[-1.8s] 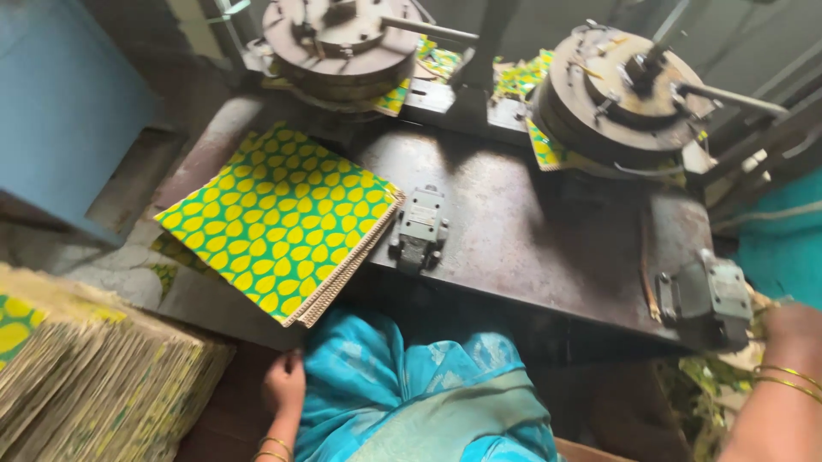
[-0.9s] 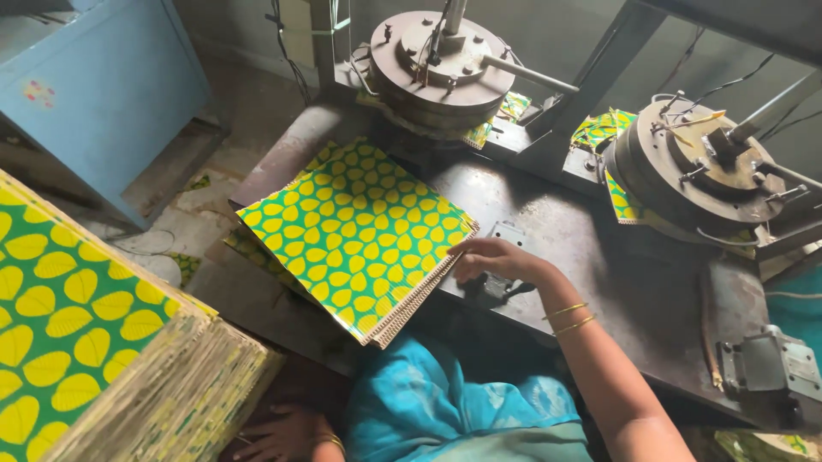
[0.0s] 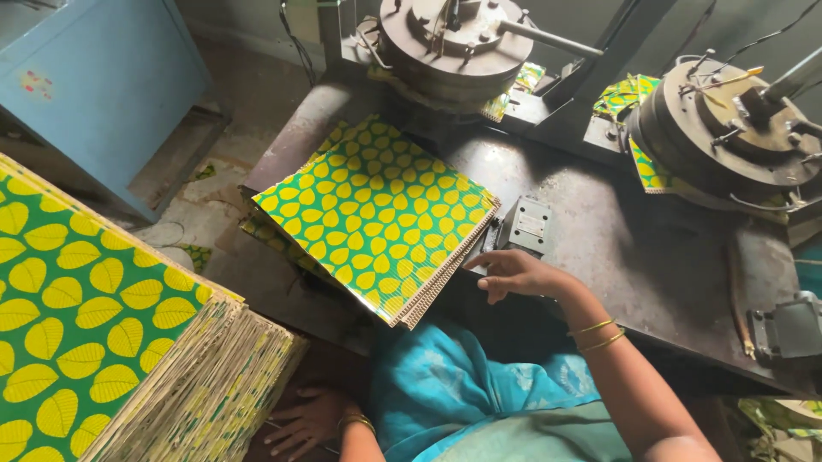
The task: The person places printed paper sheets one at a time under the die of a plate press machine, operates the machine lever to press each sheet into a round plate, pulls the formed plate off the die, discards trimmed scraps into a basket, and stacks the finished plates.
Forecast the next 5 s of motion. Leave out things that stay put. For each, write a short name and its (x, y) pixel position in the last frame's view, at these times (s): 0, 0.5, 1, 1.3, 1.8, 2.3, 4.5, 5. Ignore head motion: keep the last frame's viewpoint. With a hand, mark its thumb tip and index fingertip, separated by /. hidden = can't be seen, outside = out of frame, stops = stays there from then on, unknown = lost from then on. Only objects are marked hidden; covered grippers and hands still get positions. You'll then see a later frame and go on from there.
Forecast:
long curved paper trim scrap: (496, 108) (496, 108) (496, 108) (496, 108) (496, 108) (496, 108) (508, 96) (629, 158)
black-handled valve lever: (495, 261) (544, 260) hidden hidden hidden hidden (552, 275) (552, 275)
left hand: (295, 390)/(268, 419) (297, 382)/(268, 411) (300, 373)/(271, 400) (299, 378)/(272, 403) (301, 385)/(271, 413) (301, 384)/(271, 414) unknown
right hand: (481, 283)/(466, 267) (495, 232)/(484, 221) (529, 203)/(536, 199) (545, 201)/(553, 199) (533, 201)/(541, 203) (533, 197)/(540, 201) (508, 106)/(508, 115) (660, 186)/(660, 186)

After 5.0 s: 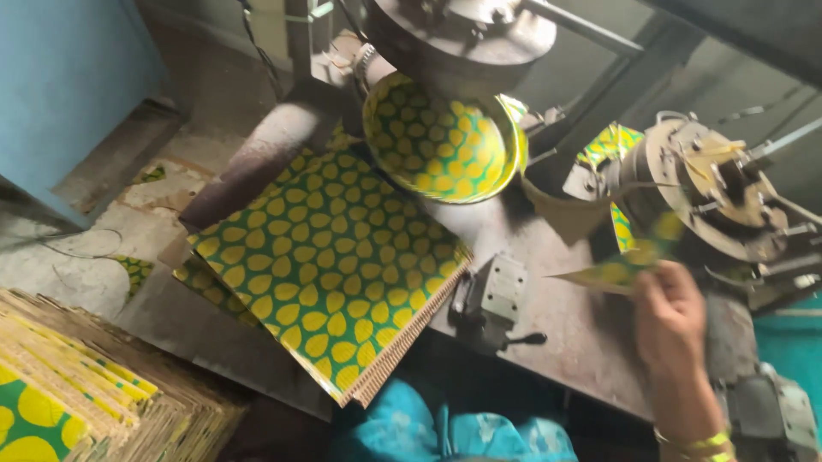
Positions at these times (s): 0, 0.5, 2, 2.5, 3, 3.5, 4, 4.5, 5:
round leaf-print paper plate: (439, 139) (521, 274) (374, 243) (374, 244) (384, 268) (384, 268) (384, 268) (384, 268) (368, 252)
long curved paper trim scrap: (616, 244) (789, 390) hidden hidden outside hidden hidden hidden hidden
pointed leaf-print paper scrap: (623, 231) (623, 231) (623, 231) (623, 231) (623, 231) (628, 253) (666, 412) outside outside
right hand: (646, 277)/(646, 277) outside unknown

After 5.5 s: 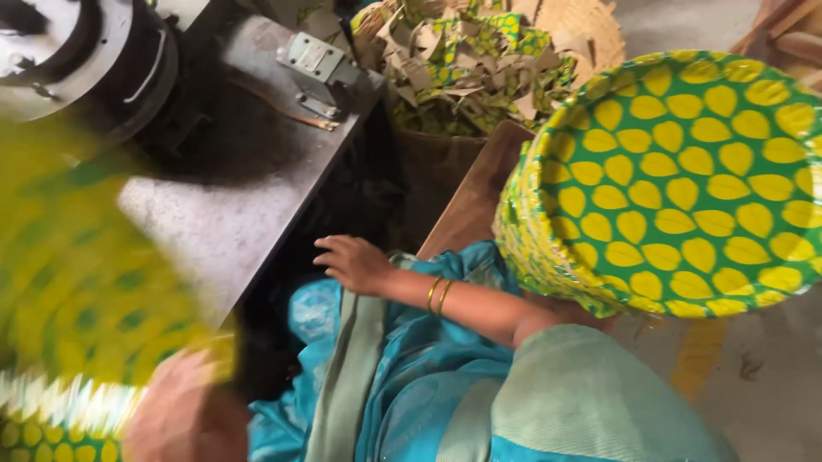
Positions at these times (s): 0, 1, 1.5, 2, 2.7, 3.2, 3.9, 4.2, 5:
round leaf-print paper plate: (90, 263) (589, 174) hidden hidden hidden hidden hidden hidden hidden
square leaf-print paper sheet: (58, 439) (58, 439) (58, 439) outside outside outside outside outside outside
black-handled valve lever: (174, 390) (174, 390) (174, 390) (174, 390) (174, 390) (174, 390) (174, 390) (174, 390) (161, 414)
left hand: (276, 397)/(271, 376) (441, 245)/(438, 218) (225, 455)/outside outside outside outside outside stops
right hand: (335, 268)/(325, 255) (370, 273)/(359, 265) (299, 299)/(287, 295) (217, 387)/(187, 391) outside outside outside outside (156, 455)/(180, 436)

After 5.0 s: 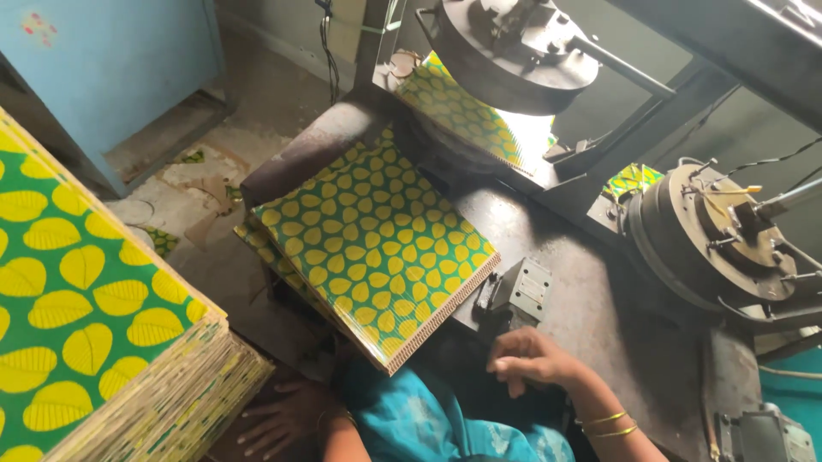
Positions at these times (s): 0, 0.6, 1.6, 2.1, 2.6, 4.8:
black-handled valve lever: (502, 334) (499, 336) (502, 336) (503, 335) (504, 333) (534, 350)
right hand: (506, 355)/(499, 362) (497, 351)/(503, 363) (502, 348)/(507, 360) (504, 349)/(508, 362) (504, 350)/(508, 363) (489, 222)/(491, 218)

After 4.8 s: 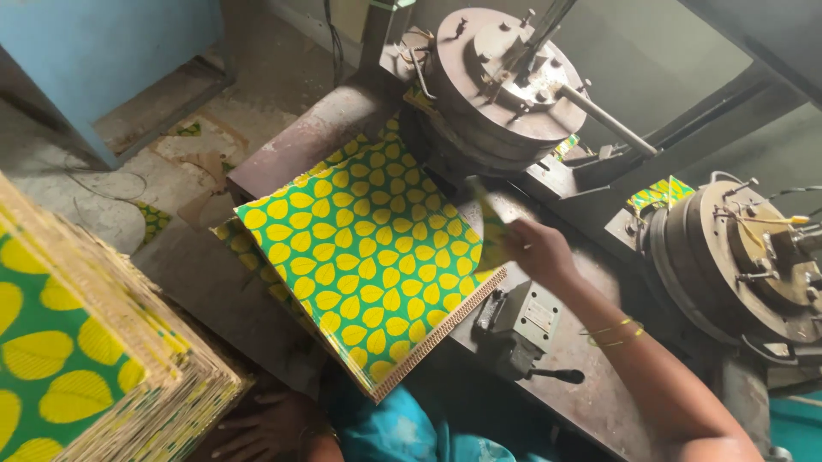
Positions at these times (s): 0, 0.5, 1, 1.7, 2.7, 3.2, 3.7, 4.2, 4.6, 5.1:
triangular brown-backed paper scrap: (491, 234) (408, 236) stops
small leaf-print corner scrap: (415, 99) (415, 99) (381, 113) (368, 89) stops
right hand: (500, 239)/(502, 234) (395, 149)/(401, 127) (397, 125)/(396, 101) (518, 420)/(519, 385) outside outside outside outside outside outside

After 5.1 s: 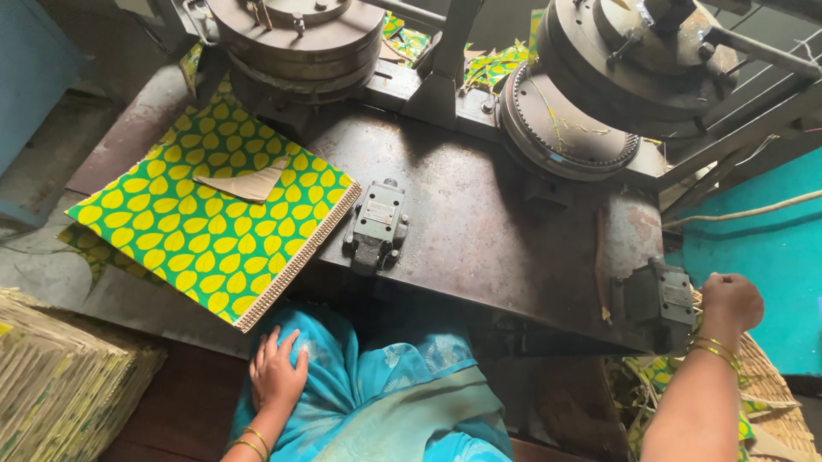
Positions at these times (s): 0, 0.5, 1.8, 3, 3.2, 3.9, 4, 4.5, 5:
round leaf-print paper plate: hidden hidden hidden (517, 175) (472, 246) outside outside outside hidden
black-handled valve lever: (709, 290) (711, 289) (713, 330) (713, 330) (713, 330) hidden hidden hidden hidden
left hand: (305, 349)/(296, 331) (306, 348)/(297, 329) (301, 344)/(292, 325) (305, 345)/(297, 328) (304, 344)/(298, 326) (319, 328)/(314, 308) (319, 324)/(315, 305) (301, 343)/(312, 328) (261, 316)/(240, 281)
right hand: (716, 276)/(717, 280) (717, 272)/(716, 278) (560, 161)/(584, 118) (475, 239)/(475, 237) (446, 315)/(452, 291) outside outside outside (477, 367)/(504, 336)

